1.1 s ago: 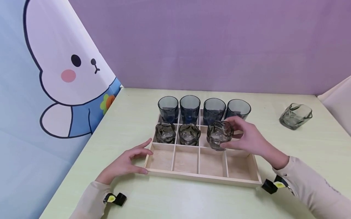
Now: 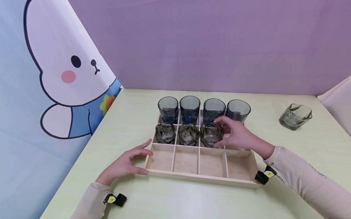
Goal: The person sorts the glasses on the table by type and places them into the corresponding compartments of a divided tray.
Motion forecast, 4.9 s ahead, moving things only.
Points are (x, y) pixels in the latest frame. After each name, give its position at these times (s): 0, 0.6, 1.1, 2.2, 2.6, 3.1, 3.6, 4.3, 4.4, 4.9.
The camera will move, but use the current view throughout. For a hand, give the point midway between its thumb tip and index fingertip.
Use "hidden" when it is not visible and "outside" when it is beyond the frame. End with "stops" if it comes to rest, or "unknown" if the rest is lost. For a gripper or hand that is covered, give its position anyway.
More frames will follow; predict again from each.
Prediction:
right hand: (213, 134) (214, 136) (218, 133) (258, 126) (271, 123) (290, 117) (303, 112) (301, 111) (300, 110) (298, 112)

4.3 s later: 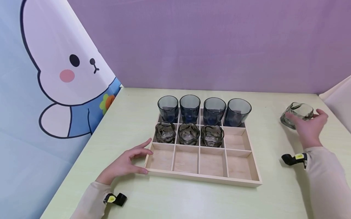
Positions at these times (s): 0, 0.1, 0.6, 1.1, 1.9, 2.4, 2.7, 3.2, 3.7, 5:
short faceted smoky green glass: (297, 116) (297, 116) (297, 115) (294, 116) (285, 120) (277, 122) (273, 124) (267, 127) (262, 130) (241, 135)
right hand: (302, 109) (301, 109) (299, 110) (298, 112) (290, 118) (282, 121) (279, 123) (273, 127) (266, 130) (244, 133)

